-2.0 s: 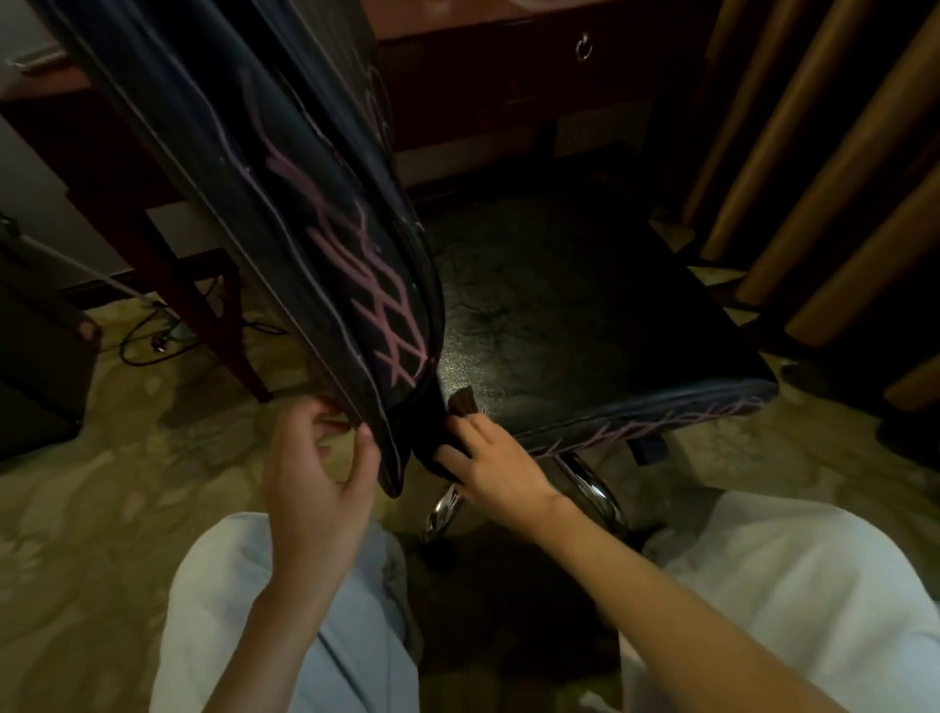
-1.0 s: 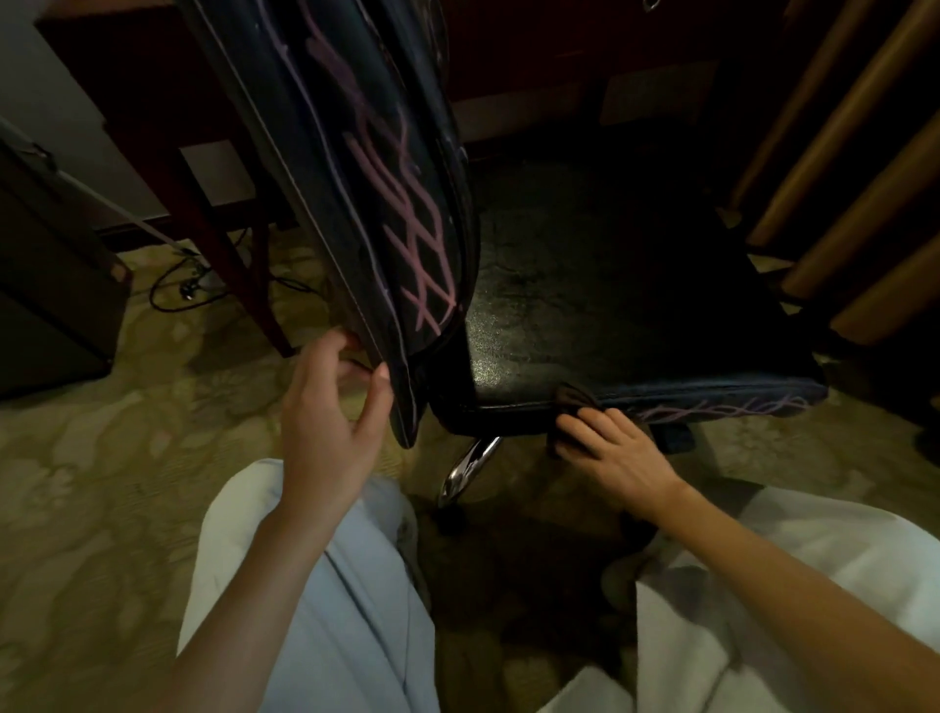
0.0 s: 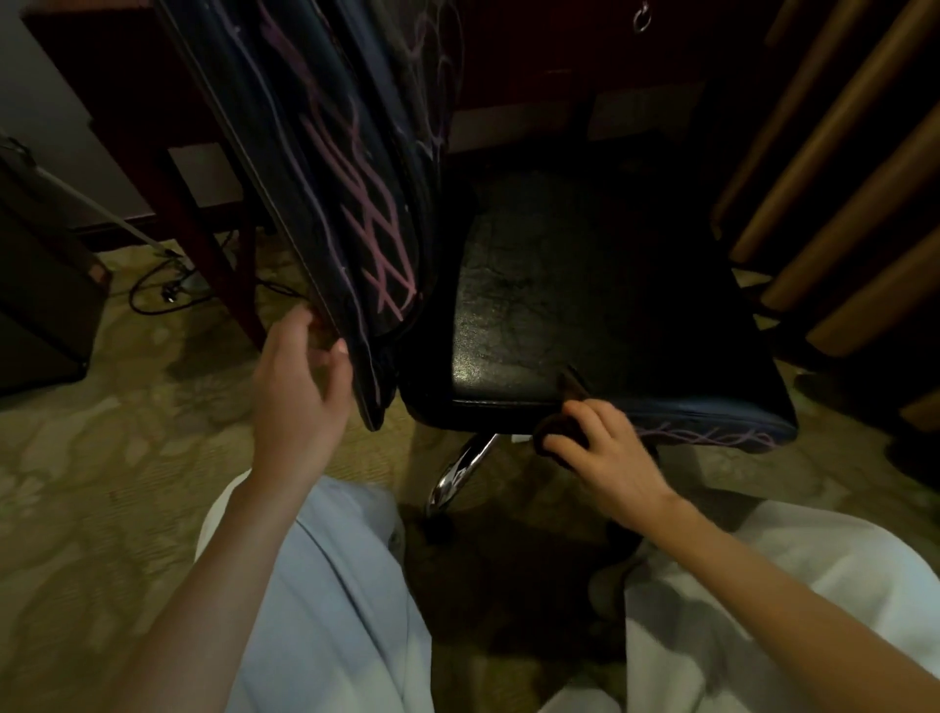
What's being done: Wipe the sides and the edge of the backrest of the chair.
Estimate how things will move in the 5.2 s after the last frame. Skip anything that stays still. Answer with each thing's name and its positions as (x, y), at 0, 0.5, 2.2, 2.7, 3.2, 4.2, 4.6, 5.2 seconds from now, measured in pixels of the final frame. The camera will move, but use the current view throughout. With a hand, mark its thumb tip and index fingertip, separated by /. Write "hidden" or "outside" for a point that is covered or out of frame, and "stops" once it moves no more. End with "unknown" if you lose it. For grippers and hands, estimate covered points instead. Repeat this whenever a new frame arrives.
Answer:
dark brown cloth: (562, 416) (552, 401) (660, 429) (635, 428) (611, 426) (514, 397) (674, 456) (401, 444)
black leather swivel chair: (455, 250) (447, 242) hidden hidden (493, 250) (466, 258) (460, 257) (452, 238)
left hand: (346, 338)/(329, 300) (322, 313)/(316, 288) unknown
right hand: (569, 458)/(551, 426) (575, 460)/(546, 433) (655, 437)/(674, 427) unknown

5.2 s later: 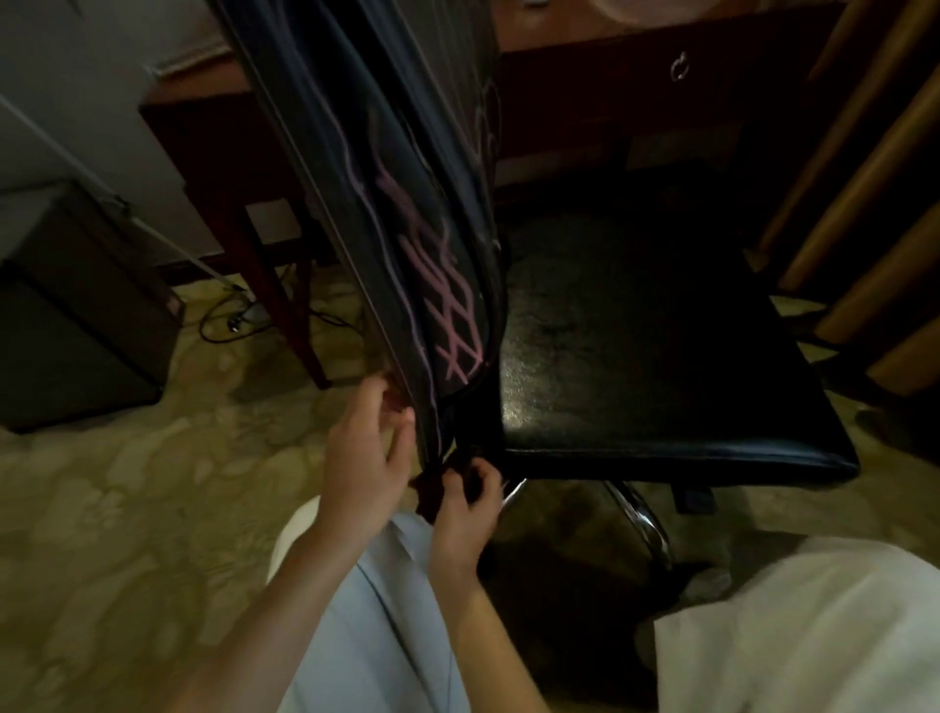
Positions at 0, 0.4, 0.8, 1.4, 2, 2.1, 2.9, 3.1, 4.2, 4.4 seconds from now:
dark brown cloth: (448, 482) (575, 260) (408, 150) (490, 120) (539, 287) (541, 339) (493, 328) (506, 407) (564, 333) (528, 323)
black leather swivel chair: (499, 301) (491, 278) (450, 215) (435, 230) (482, 223) (488, 230) (476, 229) (482, 235) (489, 256) (503, 244)
left hand: (414, 408)/(414, 384) (347, 324)/(344, 287) (295, 168)/(298, 120) (305, 188)/(304, 129) (348, 220)/(332, 148) (349, 218)/(332, 146) (344, 219)/(329, 148) (334, 231)/(315, 149) (350, 300)/(355, 241) (363, 301)/(371, 246)
right hand: (450, 471)/(464, 452) (569, 244)/(588, 202) (421, 197)/(407, 145) (477, 161)/(489, 86) (531, 330)/(537, 272) (533, 371)/(541, 322) (487, 345)/(482, 306) (497, 439)/(489, 398) (543, 347)/(557, 304) (510, 332)/(522, 299)

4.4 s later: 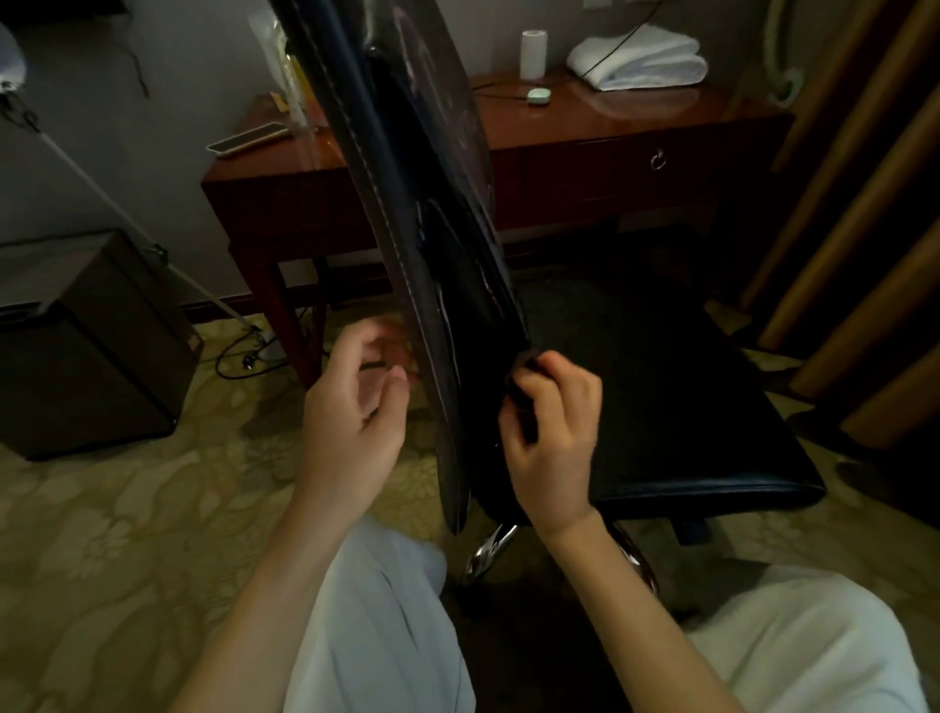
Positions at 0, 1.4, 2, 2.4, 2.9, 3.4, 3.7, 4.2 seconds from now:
dark brown cloth: (524, 385) (488, 427) (459, 315) (483, 343) (460, 387) (482, 528) (482, 439) (469, 547)
black leather swivel chair: (507, 331) (508, 335) (462, 264) (471, 283) (485, 316) (501, 365) (503, 358) (502, 374)
left hand: (404, 369)/(412, 329) (408, 378)/(414, 324) (397, 373)/(410, 315) (389, 376)/(410, 319) (390, 379)/(408, 320) (390, 401)/(411, 358) (420, 458)/(442, 432) (410, 455)/(435, 439)
right hand: (511, 392)/(520, 368) (472, 439)/(477, 410) (433, 329)/(430, 301) (462, 363)/(464, 328) (435, 401)/(447, 385) (468, 533)/(472, 516) (467, 440)/(475, 423) (465, 541)/(467, 532)

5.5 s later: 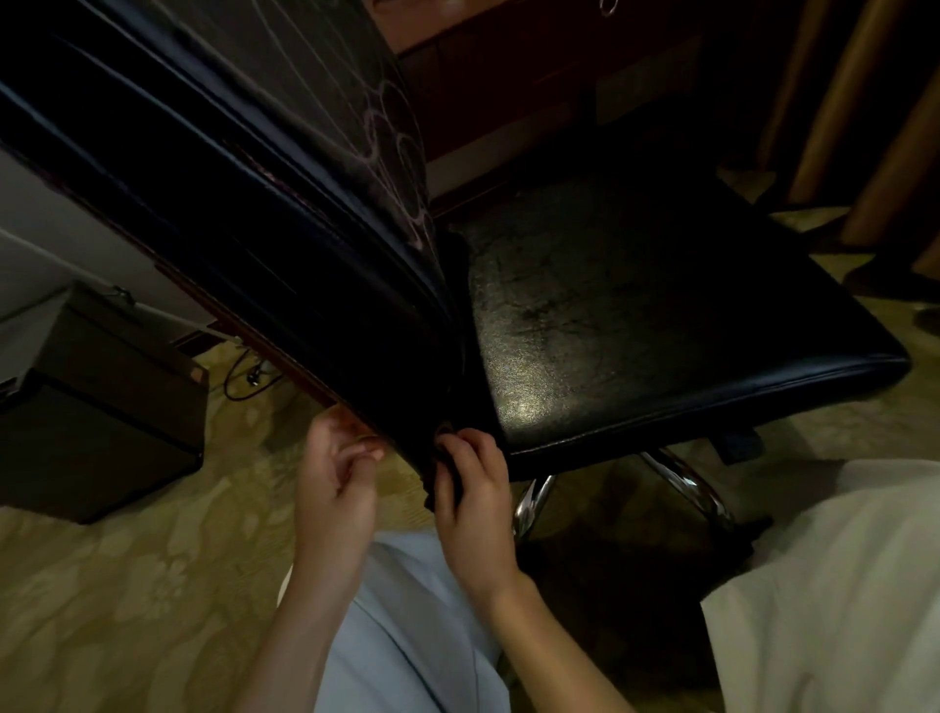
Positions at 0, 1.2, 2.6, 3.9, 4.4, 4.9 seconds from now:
dark brown cloth: (445, 463) (438, 441) outside hidden outside outside
black leather swivel chair: (448, 309) (445, 301) (296, 177) hidden hidden hidden
left hand: (373, 448)/(375, 409) (375, 450)/(373, 409) (129, 228)/(46, 139) unknown
right hand: (441, 457)/(434, 431) (437, 450)/(427, 421) outside unknown

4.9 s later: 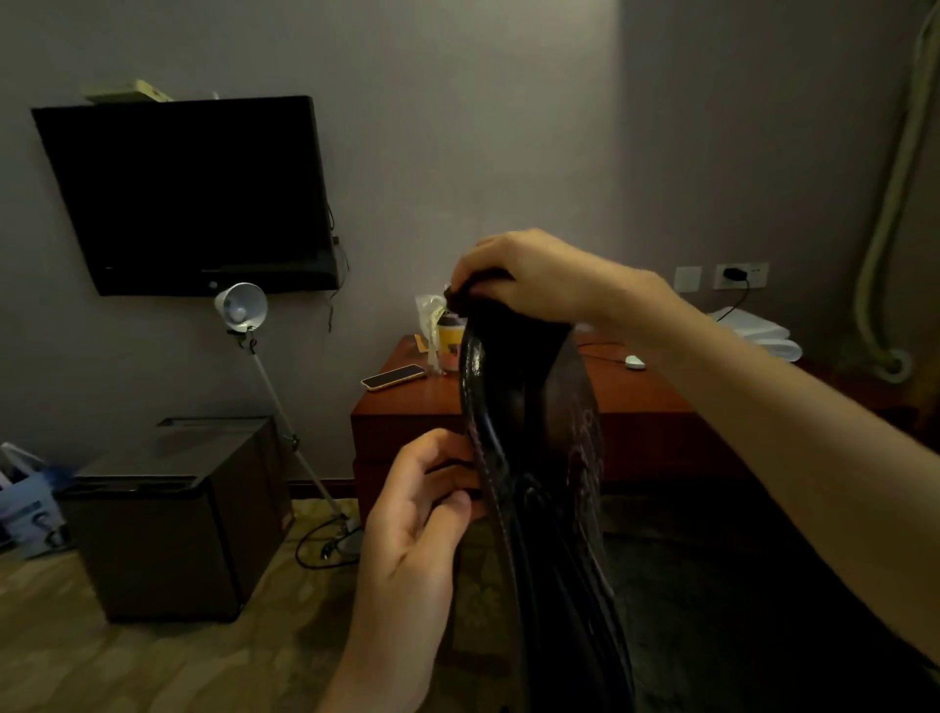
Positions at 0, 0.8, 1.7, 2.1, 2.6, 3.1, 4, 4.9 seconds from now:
dark brown cloth: (477, 294) (484, 514) (515, 341) (543, 321) (532, 358) (556, 306) (568, 279) (555, 338)
black leather swivel chair: (555, 522) outside (555, 545) (553, 519) (540, 495) (531, 450) (517, 421) (519, 453)
left hand: (468, 482)/(506, 443) (407, 555)/(431, 501) (437, 345)/(465, 342) (442, 313)/(470, 317) (468, 279)/(480, 279) (450, 277)/(473, 276) stops
right hand: (472, 283)/(446, 284) (491, 593)/(465, 579) (517, 340)/(506, 314) (534, 315)/(534, 293) (527, 366)/(519, 336) (561, 297)/(557, 284) (572, 273)/(563, 260) (554, 315)/(541, 298)

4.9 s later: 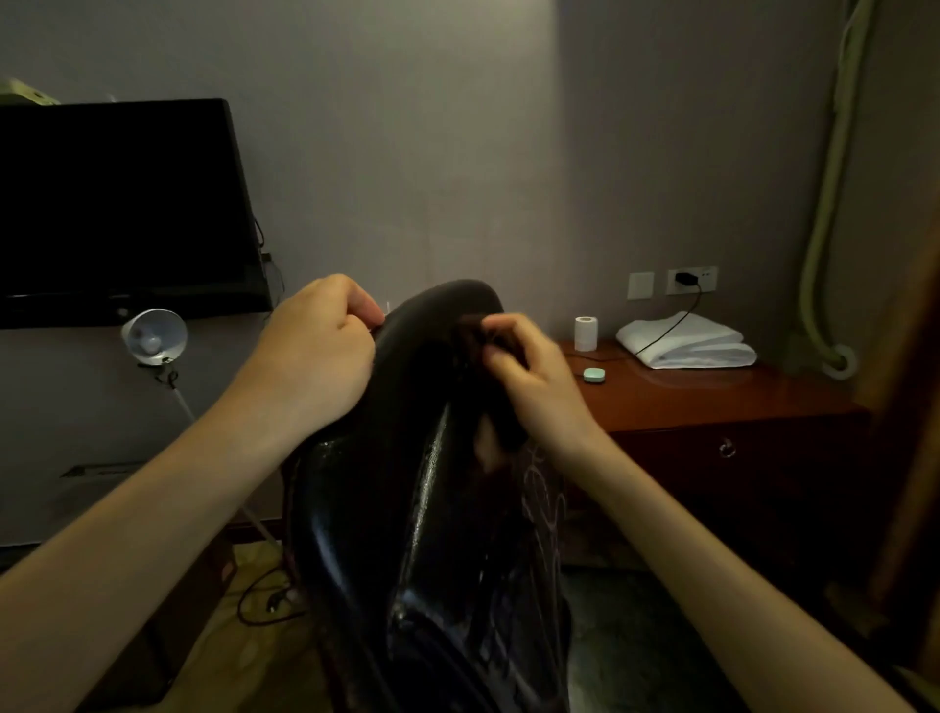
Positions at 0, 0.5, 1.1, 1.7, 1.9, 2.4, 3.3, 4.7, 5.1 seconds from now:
dark brown cloth: (488, 375) (508, 348) (499, 419) (530, 396) (515, 466) (548, 396) (567, 443) (601, 551) (577, 510)
black leather swivel chair: (441, 537) (432, 512) (457, 565) (445, 536) (447, 548) (441, 541) (430, 547) (453, 557) (478, 540)
left hand: (332, 309)/(372, 307) (336, 319)/(377, 310) (339, 317)/(381, 313) (345, 314)/(378, 308) (345, 318)/(379, 312) (350, 319)/(386, 313) (352, 316)/(387, 312) (482, 316)/(501, 315) (610, 442)/(619, 461)
right hand: (485, 347)/(467, 326) (514, 336)/(505, 327) (501, 433)/(481, 402) (531, 391)/(525, 376) (518, 478)/(510, 456) (551, 393)/(550, 381) (567, 446)/(569, 435) (606, 548)/(604, 528) (579, 507)/(576, 492)

